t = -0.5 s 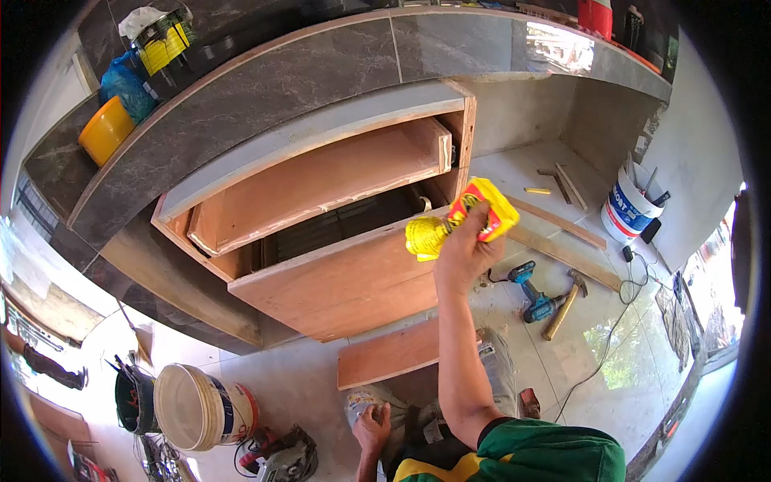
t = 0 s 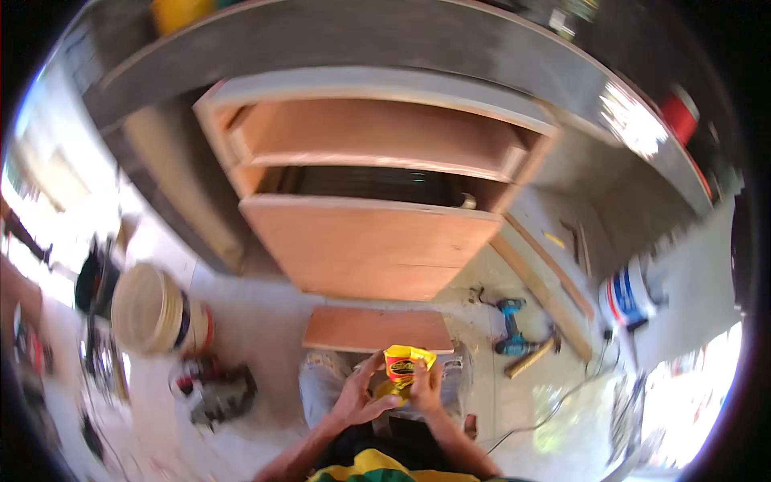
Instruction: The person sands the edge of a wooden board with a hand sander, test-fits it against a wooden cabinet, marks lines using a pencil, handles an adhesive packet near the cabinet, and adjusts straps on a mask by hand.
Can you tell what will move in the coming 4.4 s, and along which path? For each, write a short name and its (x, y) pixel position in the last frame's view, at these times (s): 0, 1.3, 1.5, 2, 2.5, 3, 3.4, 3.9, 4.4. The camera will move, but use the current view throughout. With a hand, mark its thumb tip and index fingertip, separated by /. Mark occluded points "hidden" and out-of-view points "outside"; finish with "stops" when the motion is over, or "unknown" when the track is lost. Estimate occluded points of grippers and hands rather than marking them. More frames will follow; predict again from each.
yellow and red adhesive packet: (405, 369) (252, 284) (261, 281) (254, 282) stops
left hand: (396, 393)/(375, 347) (317, 393)/(313, 395) (318, 390)/(315, 394) (313, 394)/(307, 394) outside/(304, 477) (305, 468)/(305, 470) (339, 477)/(334, 476) (335, 476)/(334, 474) outside
right hand: (422, 358)/(409, 351) (263, 275)/(265, 274) (271, 274)/(273, 266) (301, 324)/(305, 312) (494, 381)/(494, 382) (440, 363)/(437, 364) (387, 373)/(387, 372) (391, 371)/(390, 371) (364, 378)/(362, 376)

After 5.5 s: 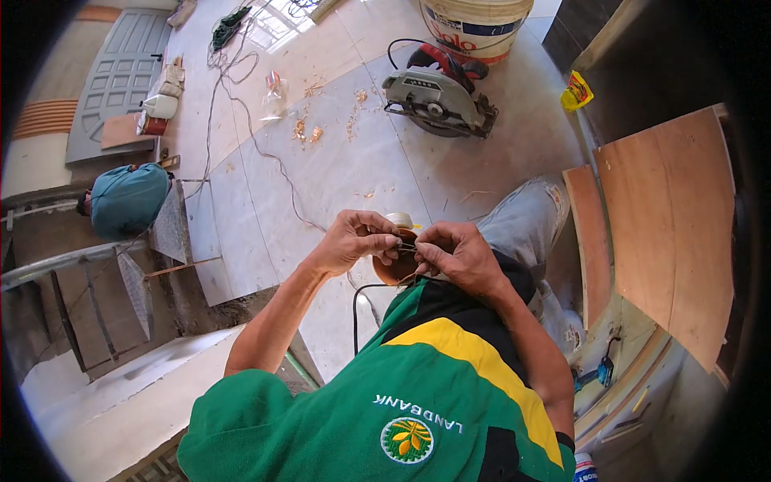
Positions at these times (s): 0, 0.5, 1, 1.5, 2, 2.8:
left hand: (392, 237)/(397, 233) (390, 239)/(394, 235) (399, 244)/(405, 237) (393, 241)/(396, 239) (400, 245)/(400, 240) (424, 234)/(431, 224)
right hand: (421, 246)/(419, 248) (420, 248)/(419, 245) (420, 239)/(418, 247) (430, 242)/(430, 250) (417, 246)/(420, 246) (453, 219)/(453, 223)

